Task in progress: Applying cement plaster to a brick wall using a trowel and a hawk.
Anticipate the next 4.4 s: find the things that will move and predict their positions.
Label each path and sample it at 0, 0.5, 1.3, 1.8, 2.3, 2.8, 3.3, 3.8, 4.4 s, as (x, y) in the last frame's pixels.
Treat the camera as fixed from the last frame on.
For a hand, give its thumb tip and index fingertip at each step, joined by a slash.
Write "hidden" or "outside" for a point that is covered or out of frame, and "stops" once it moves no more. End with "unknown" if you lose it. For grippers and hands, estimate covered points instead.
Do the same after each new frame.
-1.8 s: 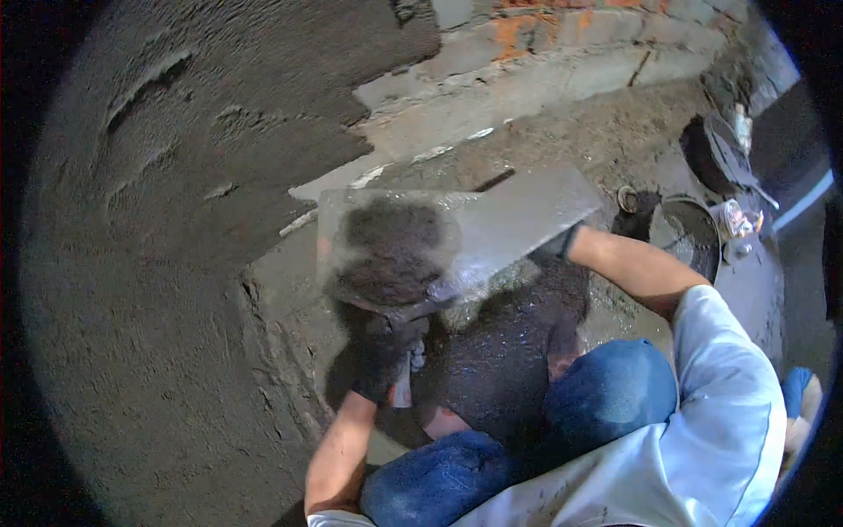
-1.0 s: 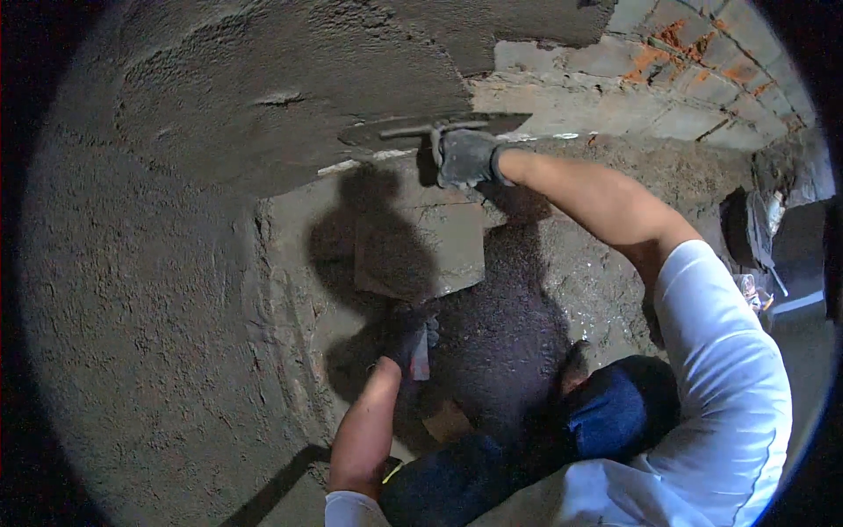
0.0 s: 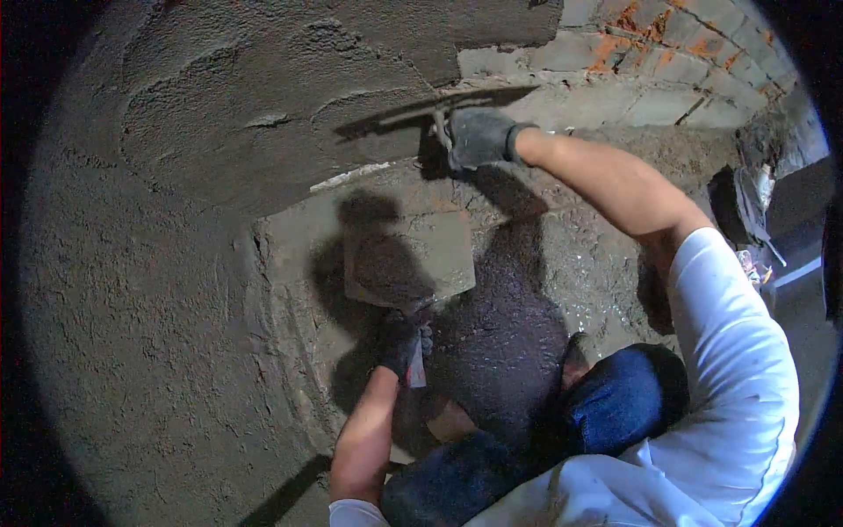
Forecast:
long steel plastering trowel: (435, 112) (393, 239) (527, 137) (484, 56) (592, 30) (749, 281) (725, 258) (719, 255) (722, 283)
plastering hawk with red-and-white handle: (408, 261) (345, 216) (399, 267) (402, 269) (509, 208) (599, 266) (628, 306) (613, 306) (634, 302)
left hand: (424, 312)/(424, 317) (415, 289)/(417, 290) (413, 337)/(414, 337) (431, 326)/(432, 334) (532, 262)/(530, 274) (569, 299)/(563, 302) (593, 341)/(588, 334) (584, 335)/(576, 339) (605, 335)/(592, 323)
right hand: (450, 154)/(458, 143) (473, 255)/(473, 246) (526, 171)/(527, 162) (515, 97)/(512, 87) (615, 107)/(624, 100) (737, 292)/(740, 303) (699, 262)/(697, 251) (696, 269)/(694, 263) (718, 307)/(714, 293)

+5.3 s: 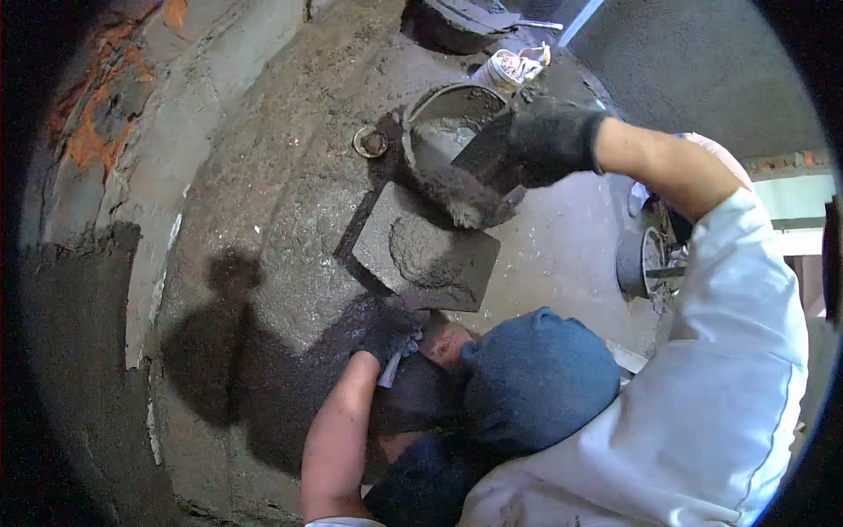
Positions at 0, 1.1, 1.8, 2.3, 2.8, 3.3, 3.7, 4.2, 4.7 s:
long steel plastering trowel: (494, 152) (211, 265) (150, 276) (139, 327) (193, 368) (167, 298) (204, 314) (224, 349) (170, 372)
plastering hawk with red-and-white handle: (424, 253) (285, 403) (240, 426) (237, 422) (218, 379) (248, 410) (238, 380) (172, 381) (180, 424)
left hand: (427, 316)/(421, 315) (340, 449)/(341, 449) (291, 449)/(298, 448) (293, 446)/(300, 443) (265, 397)/(277, 397) (305, 442)/(317, 442) (291, 405)/(302, 410) (255, 410)/(267, 412) (260, 434)/(271, 439)
right hand: (515, 179)/(510, 172) (226, 303)/(210, 291) (172, 307)/(161, 292) (175, 350)/(171, 324) (232, 390)/(230, 362) (199, 316)/(199, 297) (248, 354)/(255, 347) (276, 363)/(269, 335) (235, 400)/(226, 370)

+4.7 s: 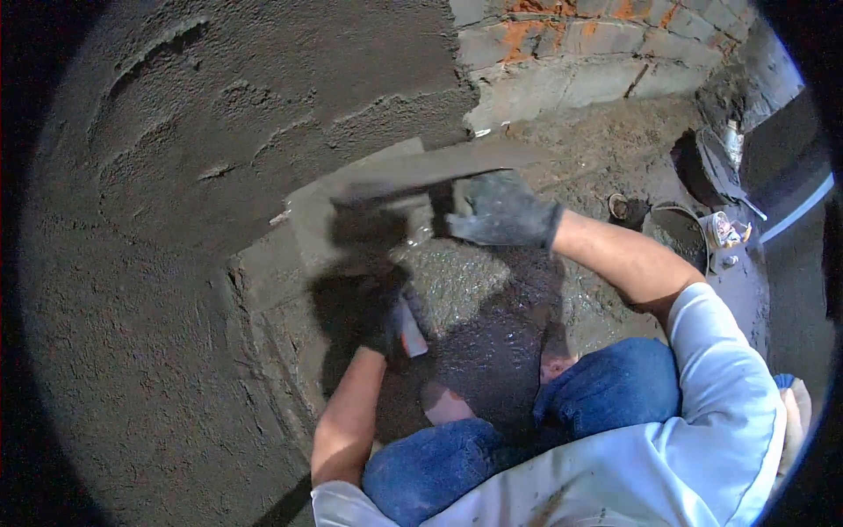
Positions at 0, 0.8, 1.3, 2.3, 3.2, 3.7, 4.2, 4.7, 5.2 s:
long steel plastering trowel: (441, 171) (403, 203) (336, 186) (311, 185) (350, 179) (391, 103) (485, 116) (664, 36) hidden
plastering hawk with red-and-white handle: (362, 211) (348, 273) (348, 281) (356, 279) (346, 285) (389, 249) (433, 141) (543, 3) outside
left hand: (406, 278)/(406, 291) (370, 330)/(371, 331) (374, 323)/(375, 330) (381, 322)/(385, 322) (368, 332)/(376, 339) (408, 303)/(412, 310) (474, 240)/(467, 232) (555, 112)/(540, 112) (692, 2)/(684, 14)
right hand: (461, 228)/(473, 211) (394, 230)/(378, 219) (349, 216)/(361, 202) (334, 213)/(339, 198) (361, 211)/(362, 196) (421, 152)/(425, 141) (535, 182)/(548, 166) (686, 82)/(691, 68) unknown

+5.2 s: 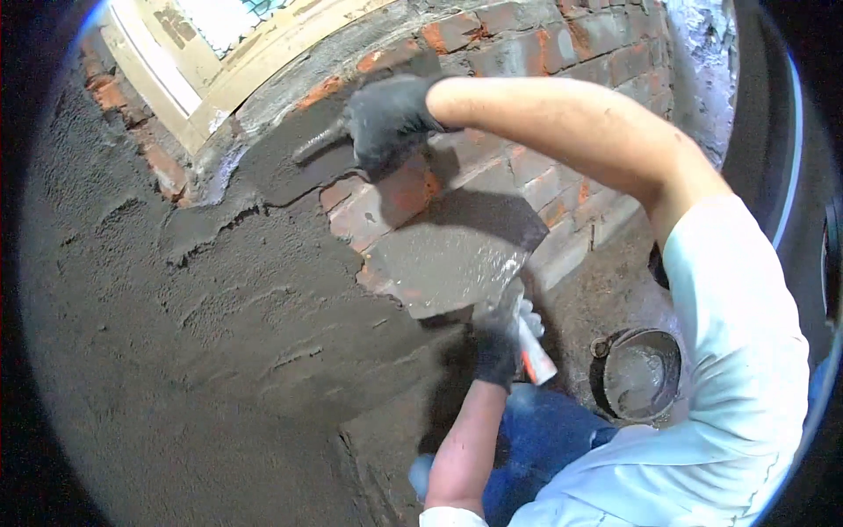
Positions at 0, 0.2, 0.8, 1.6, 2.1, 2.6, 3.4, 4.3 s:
long steel plastering trowel: (345, 132) (364, 86) (514, 66) (574, 289) (691, 363) (681, 343) (688, 346) (672, 345)
plastering hawk with red-and-white handle: (454, 253) (455, 242) (462, 238) (498, 313) (558, 391) (590, 424) (620, 413) (606, 418)
left hand: (522, 294)/(521, 302) (517, 278)/(522, 284) (520, 267)/(527, 271) (529, 364)/(532, 368) (540, 414)/(537, 417) (552, 449)/(547, 449) (587, 445)/(584, 447) (583, 452)/(579, 451)
right hand: (398, 152)/(401, 142) (409, 116)/(405, 106) (541, 100)/(540, 95) (619, 308)/(617, 306) (690, 371)/(700, 371) (667, 363)/(670, 364) (661, 358)/(661, 352) (663, 374)/(663, 373)

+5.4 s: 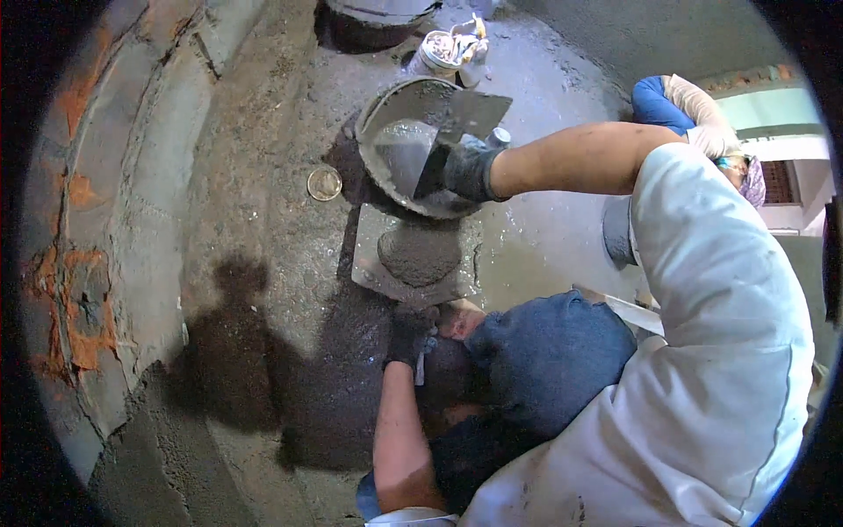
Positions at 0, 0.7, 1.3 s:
long steel plastering trowel: (454, 142) (444, 116) (482, 123)
left hand: (430, 316)/(426, 317) (427, 309)/(424, 306) (413, 313)/(408, 309)
right hand: (466, 182)/(461, 179) (435, 136)/(416, 131) (502, 163)/(497, 148)

